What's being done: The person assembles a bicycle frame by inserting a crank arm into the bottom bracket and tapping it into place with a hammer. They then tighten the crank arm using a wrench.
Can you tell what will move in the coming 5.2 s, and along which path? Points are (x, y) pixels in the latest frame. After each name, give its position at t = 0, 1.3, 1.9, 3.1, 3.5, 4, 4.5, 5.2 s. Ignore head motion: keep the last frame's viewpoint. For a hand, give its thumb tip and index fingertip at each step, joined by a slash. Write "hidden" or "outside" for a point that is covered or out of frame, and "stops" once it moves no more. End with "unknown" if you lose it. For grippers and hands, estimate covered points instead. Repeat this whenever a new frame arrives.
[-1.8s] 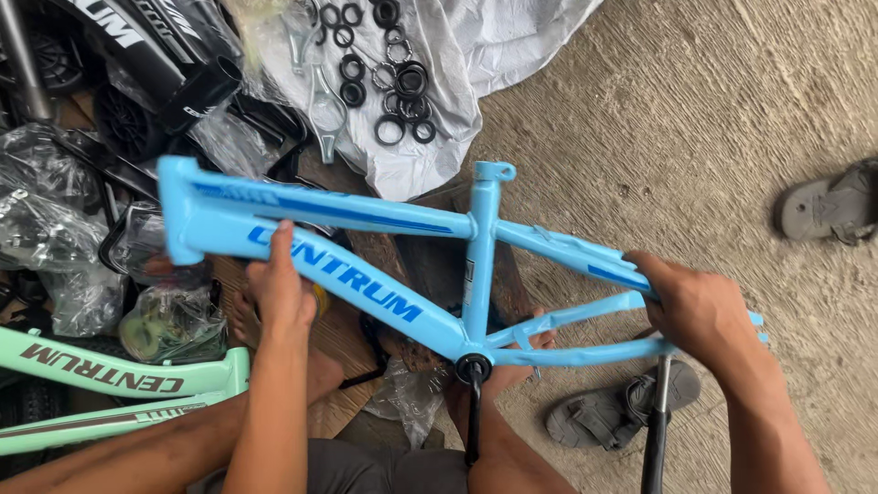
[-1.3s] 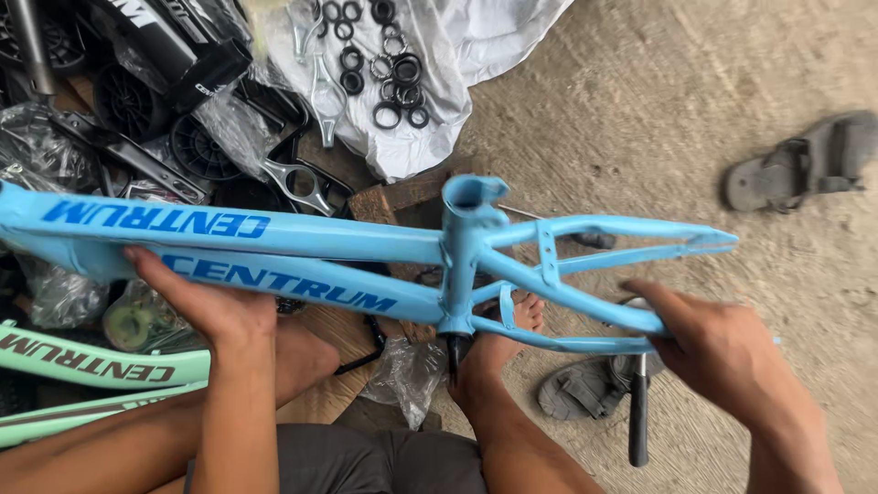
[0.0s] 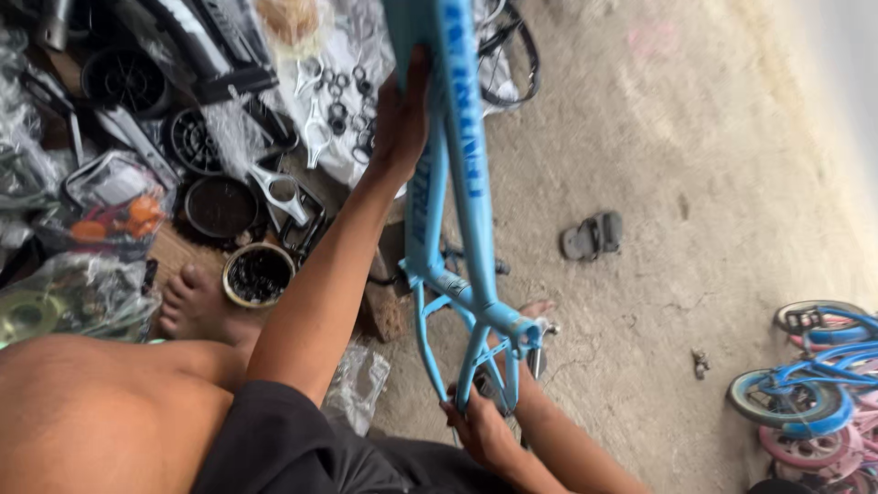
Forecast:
light blue bicycle frame with black crank: (456, 281) (450, 278) (452, 281) (414, 278) (418, 278) (418, 260) (407, 277) (412, 263)
left hand: (417, 55)/(441, 81) (410, 70)/(419, 111) (390, 65)/(398, 114) (328, 75)/(363, 98) (330, 58)/(353, 78) (322, 47)/(370, 82) (307, 63)/(341, 87) (343, 48)/(337, 46)
right hand: (443, 406)/(449, 401) (445, 397)/(457, 380) (457, 404)/(471, 398) (446, 468)/(460, 438) (438, 434)/(453, 419) (426, 423)/(441, 416) (414, 440)/(429, 425) (420, 410)/(434, 409)

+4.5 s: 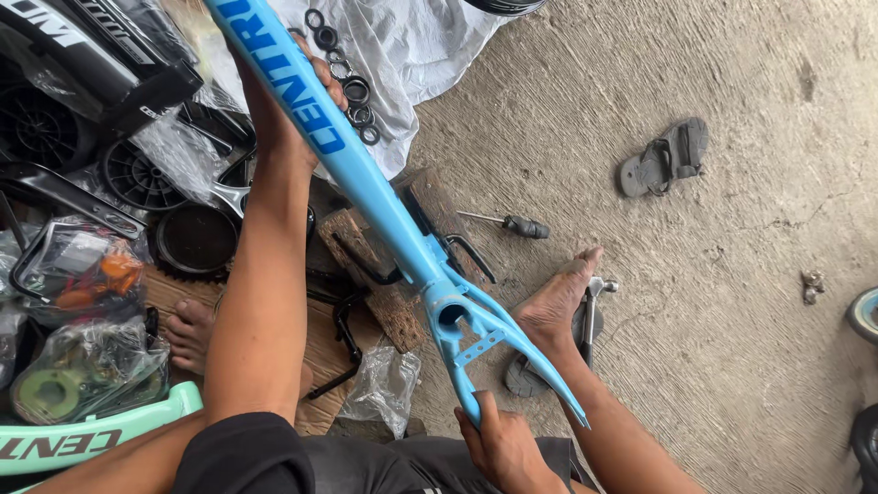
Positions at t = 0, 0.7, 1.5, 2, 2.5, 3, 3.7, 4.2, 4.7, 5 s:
light blue bicycle frame with black crank: (424, 268) (428, 250) (420, 243) (417, 233) (415, 227) (435, 234) (478, 226) (483, 224) (473, 228) (499, 227)
left hand: (243, 31)/(297, 49) (273, 1)/outside (277, 25)/(301, 7) (293, 69)/(303, 51) (296, 72)/(249, 48) (497, 190)/(460, 189) (351, 81)/(373, 69) (398, 186)/(388, 174) (394, 111)/(399, 103) (439, 119)/(420, 99)
right hand: (460, 420)/(474, 404) (463, 390)/(478, 388) (447, 374)/(457, 359) (446, 363)/(457, 352) (451, 361)/(461, 351) (463, 353)/(472, 350) (493, 349)/(493, 341) (498, 348)/(497, 339) (502, 347)/(500, 335) (547, 354)/(542, 350)

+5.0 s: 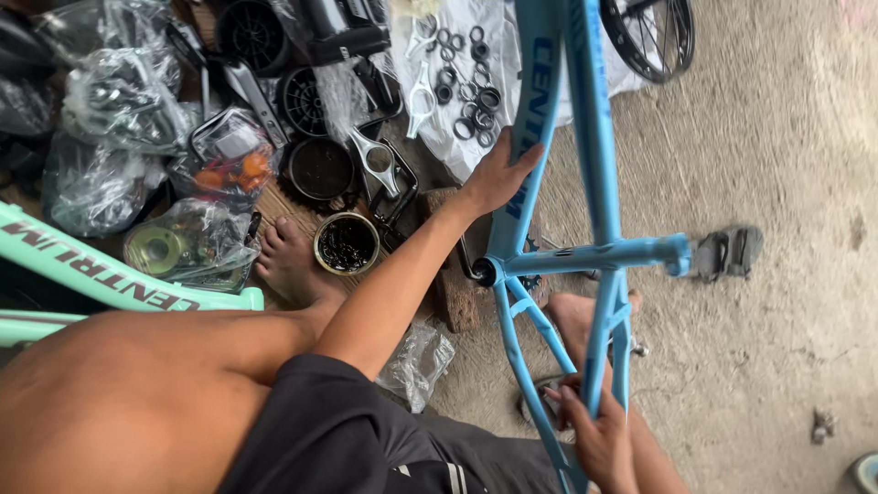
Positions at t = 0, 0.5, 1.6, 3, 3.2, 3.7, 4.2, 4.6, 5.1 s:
light blue bicycle frame with black crank: (556, 259) (521, 268) (507, 268) (485, 263) (493, 256) stops
thin black washer: hidden hidden hidden hidden hidden (495, 75) (517, 60) (439, 213) (434, 224)
left hand: (546, 145)/(528, 127) (508, 174)/(464, 126) (359, 130)/(368, 109) (443, 175)/(418, 150) (458, 154)/(430, 139) (406, 195)/(399, 187) (401, 163)/(401, 148) (434, 216)/(438, 208) (420, 251)/(417, 244)
right hand: (564, 391)/(559, 388) (549, 387)/(539, 389) (562, 350)/(566, 358) (521, 329)/(538, 312) (538, 287)/(566, 267) (471, 77)/(479, 63) (505, 71)/(508, 64) (448, 238)/(444, 226) (440, 238)/(435, 226)

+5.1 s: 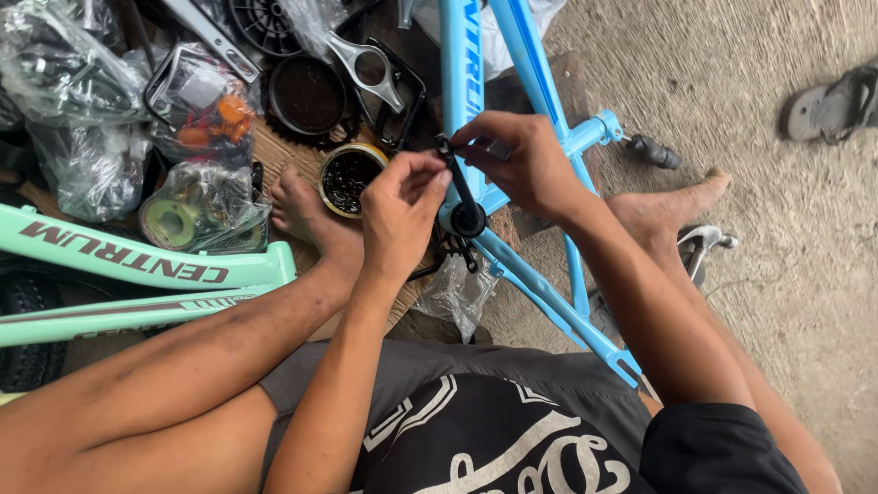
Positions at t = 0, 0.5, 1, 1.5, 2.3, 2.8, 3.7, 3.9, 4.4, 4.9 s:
thin black washer: (446, 148) (476, 226) (471, 230) (468, 232) (467, 221) stops
black lock nut: hidden hidden hidden hidden hidden hidden outside outside (466, 127) (467, 150)
left hand: (445, 174)/(440, 165) (459, 236)/(456, 223) (456, 237)/(448, 219) (458, 237)/(450, 212) (440, 223)/(437, 200) (384, 63)/(377, 35) (387, 69)/(383, 33) (390, 60)/(384, 20) (380, 66)/(368, 39) (385, 149)/(381, 133)
right hand: (464, 155)/(457, 141) (477, 231)/(470, 202) (474, 233)/(474, 209) (475, 231)/(473, 211) (487, 227)/(487, 202) (557, 35)/(564, 10) outside outside (475, 142)/(461, 123) (477, 177)/(490, 162)

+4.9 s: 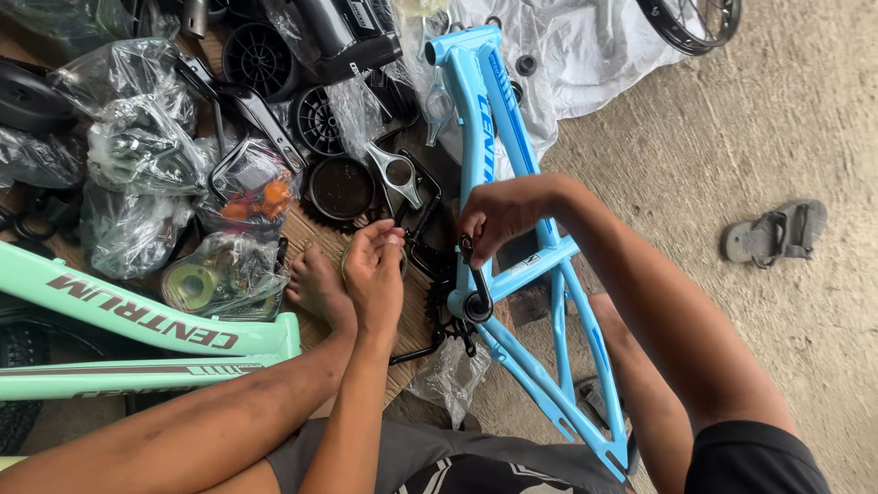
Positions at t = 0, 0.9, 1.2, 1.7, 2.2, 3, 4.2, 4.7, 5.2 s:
black lock nut: (466, 244) (482, 305) stops
left hand: (394, 237)/(392, 223) (474, 312)/(470, 293) (473, 309)/(469, 297) (476, 307)/(474, 297) (478, 306)/(478, 299) (477, 310)/(477, 297) (474, 309)/(473, 295) (476, 311)/(476, 298) (456, 296)/(462, 286)
right hand: (476, 268)/(486, 257) (487, 320)/(488, 290) (485, 322)/(490, 292) (488, 323)/(491, 292) (491, 324)/(494, 294) (484, 322)/(493, 295) (484, 322)/(496, 296) (488, 325)/(496, 293) (483, 320)/(499, 296)

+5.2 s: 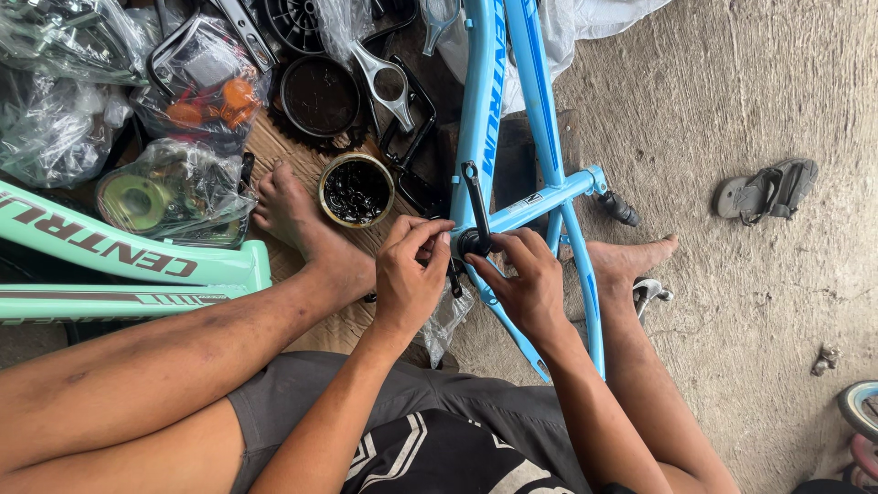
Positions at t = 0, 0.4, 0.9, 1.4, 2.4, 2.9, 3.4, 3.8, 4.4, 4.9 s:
black lock nut: (472, 244) (478, 244) (482, 243) (485, 245) (473, 246) (447, 248) stops
left hand: (445, 234)/(451, 223) (451, 234)/(456, 224) (459, 232)/(463, 221) (474, 243)/(473, 231) (471, 260)/(467, 238) (433, 255)/(434, 235) (426, 255)/(428, 235) (429, 254)/(433, 233) (437, 257)/(438, 236) (433, 251)/(439, 230)
right hand: (470, 260)/(490, 236) (475, 258)/(493, 236) (482, 259)/(500, 235) (486, 265)/(494, 232) (478, 264)/(486, 234) (446, 268)/(461, 237) (437, 266)/(454, 235) (440, 265)/(455, 234) (447, 267)/(457, 234) (440, 267)/(460, 242)

